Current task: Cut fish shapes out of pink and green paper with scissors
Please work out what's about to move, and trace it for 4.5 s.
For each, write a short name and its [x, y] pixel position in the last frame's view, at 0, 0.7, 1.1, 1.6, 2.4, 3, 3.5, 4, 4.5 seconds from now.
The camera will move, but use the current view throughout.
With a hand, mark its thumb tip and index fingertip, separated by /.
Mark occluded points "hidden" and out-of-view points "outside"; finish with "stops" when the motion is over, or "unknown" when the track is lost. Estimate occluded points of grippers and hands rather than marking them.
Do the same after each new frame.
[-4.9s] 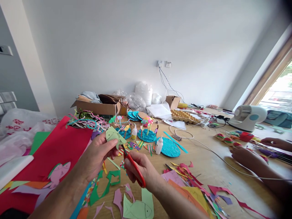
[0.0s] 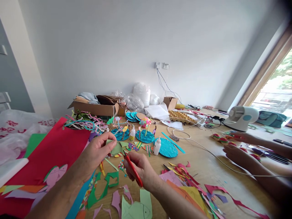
small light green paper fish: [117, 148] [121, 151] [121, 151] [121, 151] [121, 151] [117, 155] [116, 156] [116, 156] [114, 152]
left hand: [119, 140]/[115, 145] [123, 145]/[121, 149] [124, 145]/[121, 151] [124, 144]/[121, 151] [122, 145]/[121, 150] [121, 147]/[115, 152] [120, 147]/[114, 152] [120, 148]/[114, 153] [121, 144]/[114, 149]

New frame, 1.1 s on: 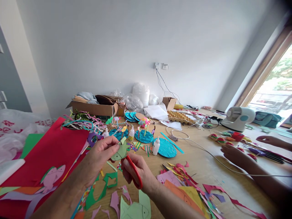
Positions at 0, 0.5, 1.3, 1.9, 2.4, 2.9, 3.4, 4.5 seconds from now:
small light green paper fish: [120, 151] [119, 151] [119, 151] [116, 155] [115, 156] [115, 156] [113, 152] [111, 141]
left hand: [123, 145]/[120, 151] [123, 144]/[120, 151] [121, 145]/[119, 150] [120, 147]/[114, 152] [118, 147]/[113, 153] [118, 148]/[113, 154] [120, 144]/[113, 149] [118, 141]/[115, 147]
right hand: [120, 158]/[123, 170] [118, 159]/[124, 170] [119, 159]/[125, 171] [117, 164]/[128, 172] [119, 165]/[128, 171] [117, 166]/[127, 171] [118, 164]/[127, 171] [118, 162]/[127, 170]

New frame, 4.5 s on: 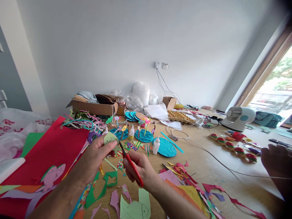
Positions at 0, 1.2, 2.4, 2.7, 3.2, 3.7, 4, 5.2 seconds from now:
small light green paper fish: [111, 140] [109, 139] [109, 141] [109, 141] [113, 146] [116, 150] [117, 150] [118, 152]
left hand: [118, 141]/[115, 146] [118, 143]/[110, 149] [118, 142]/[112, 147] [120, 143]/[114, 147] [121, 142]/[116, 148] [121, 144]/[118, 149] [123, 144]/[117, 148] [121, 144]/[116, 151]
right hand: [118, 161]/[127, 169] [116, 162]/[129, 170] [118, 165]/[127, 171] [118, 165]/[127, 170] [118, 160]/[127, 170] [124, 160]/[125, 172] stops

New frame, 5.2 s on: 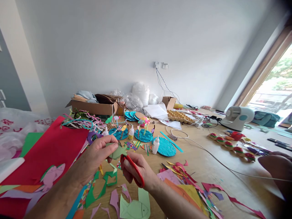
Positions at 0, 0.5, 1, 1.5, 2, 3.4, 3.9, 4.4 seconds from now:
red-handled scissors: [129, 161] [128, 162] [128, 161] [131, 158] [134, 149] [133, 153] [127, 162] [127, 162]
small light green paper fish: [118, 151] [117, 152] [118, 151] [117, 151] [120, 160] [116, 142] [113, 138] [113, 139]
left hand: [120, 144]/[116, 151] [122, 144]/[117, 151] [122, 144]/[118, 151] [122, 146]/[117, 151] [122, 161]/[124, 160] [122, 143]/[118, 148] [118, 140]/[118, 143] [119, 140]/[118, 147]
right hand: [123, 159]/[125, 170] [119, 160]/[124, 170] [119, 158]/[124, 169] [123, 154]/[126, 167] [121, 160]/[129, 153] [123, 154]/[127, 157] [119, 161]/[123, 169] [121, 163]/[123, 168]

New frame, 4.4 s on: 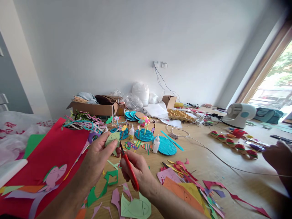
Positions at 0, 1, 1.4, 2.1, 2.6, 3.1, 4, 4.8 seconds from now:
right hand: [121, 162]/[123, 167] [116, 159]/[126, 169] [115, 159]/[127, 170] [115, 161]/[124, 169] [114, 159]/[125, 169] [115, 160]/[126, 170] [114, 161]/[126, 170] [119, 163]/[125, 170]

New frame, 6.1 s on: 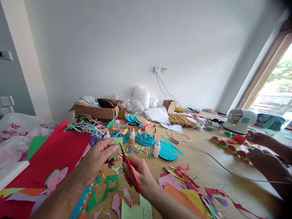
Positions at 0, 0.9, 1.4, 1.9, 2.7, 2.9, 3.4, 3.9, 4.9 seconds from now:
small light green paper fish: [116, 147] [116, 149] [115, 150] [115, 151] [114, 154] [114, 154] [113, 155] [113, 156] [111, 159]
left hand: [122, 144]/[119, 152] [121, 143]/[116, 151] [121, 144]/[116, 152] [121, 143]/[115, 152] [120, 145]/[117, 152] [121, 145]/[116, 153] [119, 145]/[115, 151] [122, 146]/[111, 154] [121, 148]/[112, 157]

